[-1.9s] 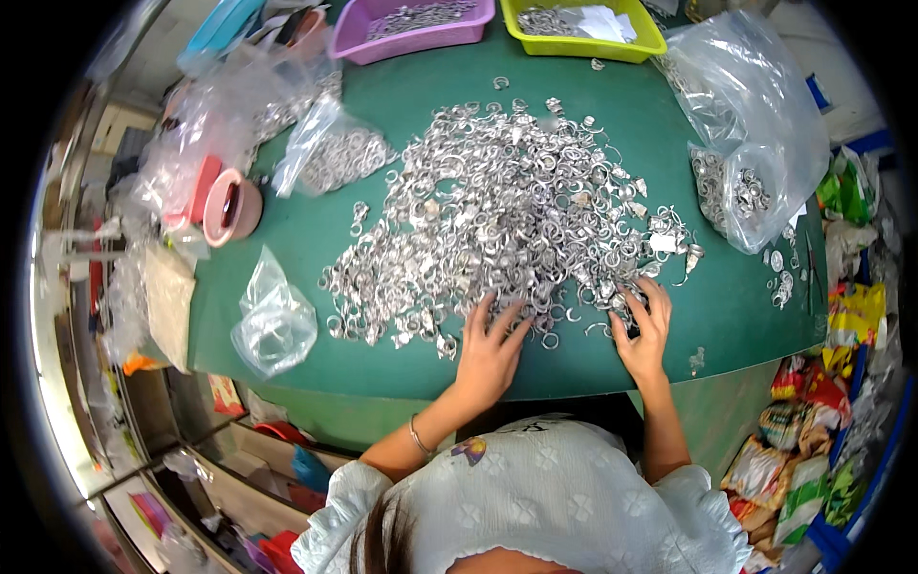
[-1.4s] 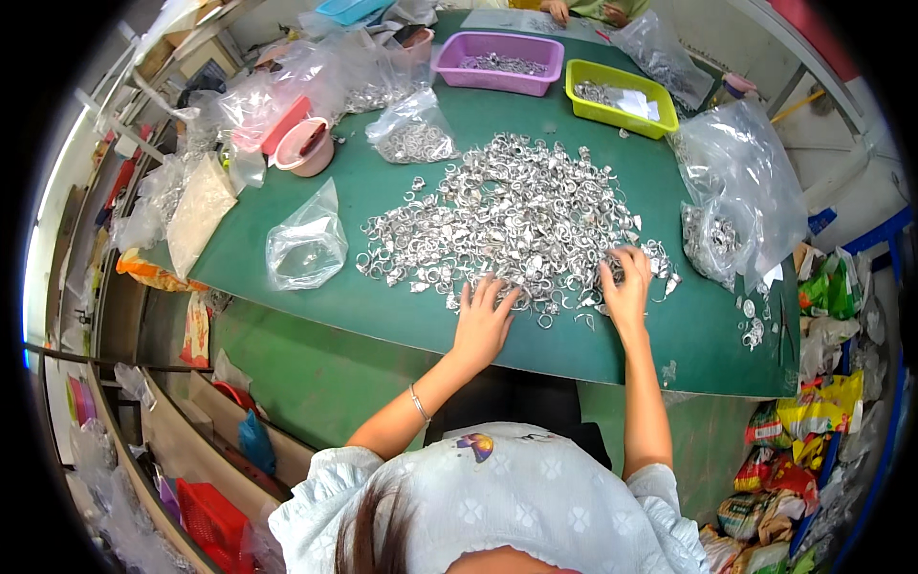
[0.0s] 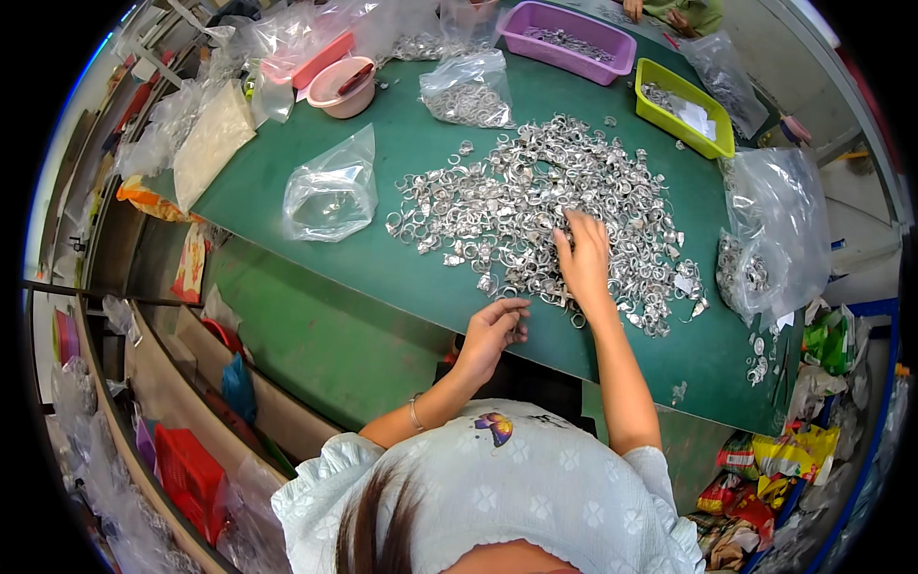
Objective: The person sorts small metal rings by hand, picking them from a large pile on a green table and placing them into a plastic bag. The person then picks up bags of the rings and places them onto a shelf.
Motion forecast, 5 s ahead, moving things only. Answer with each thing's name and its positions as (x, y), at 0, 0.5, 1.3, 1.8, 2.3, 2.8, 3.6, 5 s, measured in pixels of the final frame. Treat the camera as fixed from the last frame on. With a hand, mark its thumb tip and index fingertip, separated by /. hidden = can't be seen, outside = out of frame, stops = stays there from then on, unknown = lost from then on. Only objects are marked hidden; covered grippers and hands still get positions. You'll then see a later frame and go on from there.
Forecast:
handful of silver metal rings: (511, 324) (496, 317) (547, 268) (544, 262) (547, 267) (551, 274) (555, 259) (530, 267)
left hand: (515, 315)/(526, 304) (512, 315)/(520, 297) (554, 275)/(551, 247) (549, 272)/(545, 242) (556, 279)/(557, 257) (547, 282)/(555, 258) (551, 259)/(558, 239) (528, 256)/(540, 254)
right hand: (558, 234)/(566, 219) (569, 231)/(576, 214) (560, 273)/(561, 250) (561, 272)/(564, 258) (564, 272)/(564, 263) (567, 271)/(565, 261) (560, 264)/(565, 246) (598, 255)/(596, 249)

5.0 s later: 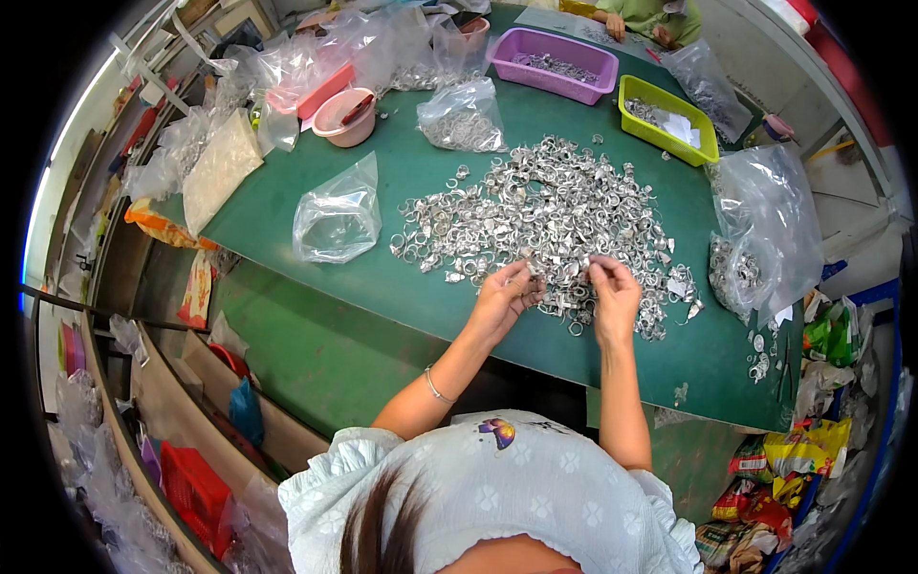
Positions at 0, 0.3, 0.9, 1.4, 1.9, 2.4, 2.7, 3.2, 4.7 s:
handful of silver metal rings: (528, 280) (509, 301) (472, 330) (453, 311) stops
left hand: (524, 269)/(536, 268) (499, 292)/(516, 286) (470, 308)/(479, 309) (468, 298)/(472, 284) (465, 288)/(468, 276) (466, 291)/(469, 284) stops
right hand: (591, 265)/(589, 259) (565, 274)/(570, 257) (586, 268)/(586, 257) (523, 244)/(525, 230) (506, 222)/(507, 199) (549, 250)/(545, 244) (497, 202)/(501, 175) (549, 202)/(553, 182) (567, 169)/(570, 144)

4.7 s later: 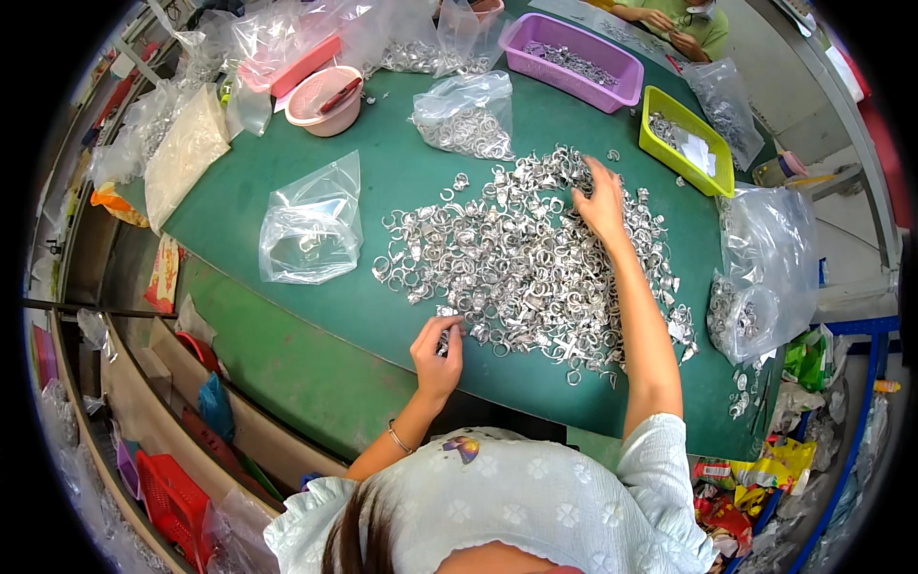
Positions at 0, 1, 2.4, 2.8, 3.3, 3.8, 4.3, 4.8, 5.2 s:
handful of silver metal rings: (443, 343) (444, 342) (514, 396) (495, 417) (409, 427) (290, 415) (295, 392) (350, 373) (405, 340)
left hand: (455, 327)/(459, 320) (454, 325)/(459, 319) (520, 368)/(535, 377) (500, 378)/(515, 401) (415, 388)/(444, 404) (289, 376)/(318, 389) (296, 359)/(322, 363) (365, 345)/(390, 341) (424, 319)/(440, 308)
right hand: (575, 186)/(583, 159) (609, 245)/(612, 232) (562, 320)/(575, 291) (554, 319)/(564, 288) (405, 278)/(404, 249) (509, 245)/(522, 250) (463, 270)/(467, 247) (523, 212)/(546, 185) (556, 257)/(567, 237)

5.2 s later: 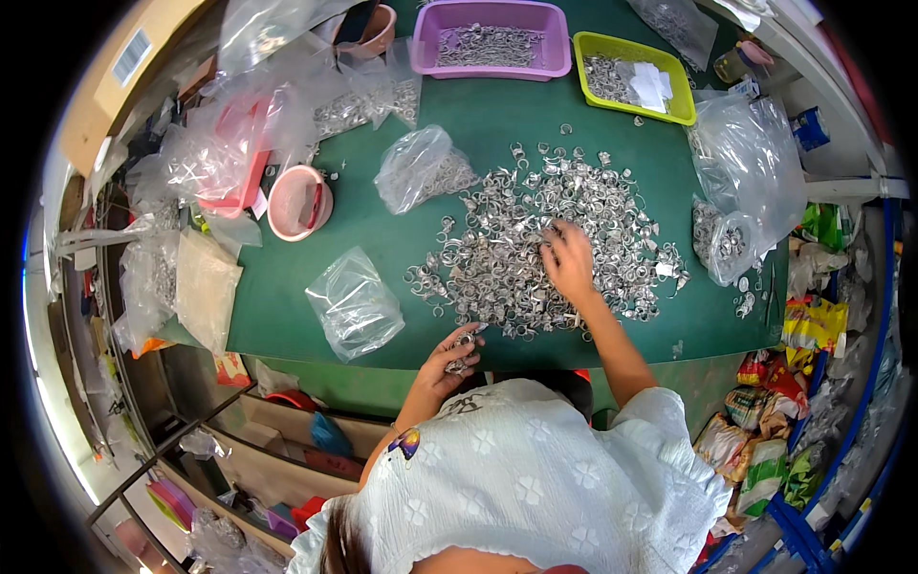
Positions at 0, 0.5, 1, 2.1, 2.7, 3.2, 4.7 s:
handful of silver metal rings: (460, 362) (482, 339) (489, 344) (377, 400) (278, 497) (238, 491) hidden
left hand: (467, 345)/(474, 325) (491, 334)/(493, 310) (491, 324)/(502, 319) (359, 388)/(362, 368) (276, 510)/(260, 496) (238, 511)/(234, 502) (268, 506)/(280, 515)
right hand: (545, 248)/(549, 228) (533, 280)/(540, 256) (567, 301)/(578, 280) (507, 63)/(512, 47) (245, 473)/(250, 471) (225, 483)/(231, 487) outside

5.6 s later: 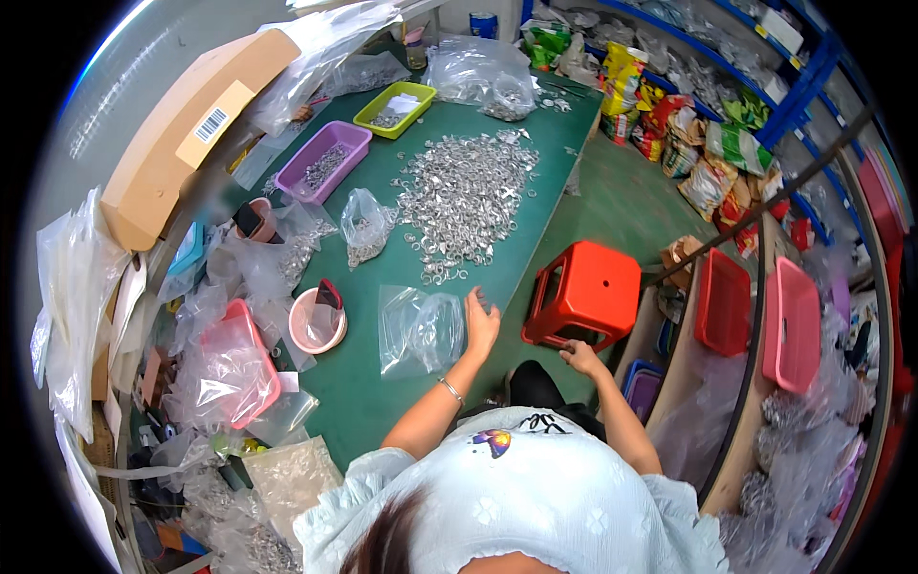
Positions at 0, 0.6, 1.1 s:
left hand: (493, 308)/(478, 288) (481, 231)/(463, 218) (481, 233)/(466, 216)
right hand: (559, 354)/(562, 345) (523, 163)/(528, 150) (533, 167)/(529, 158)

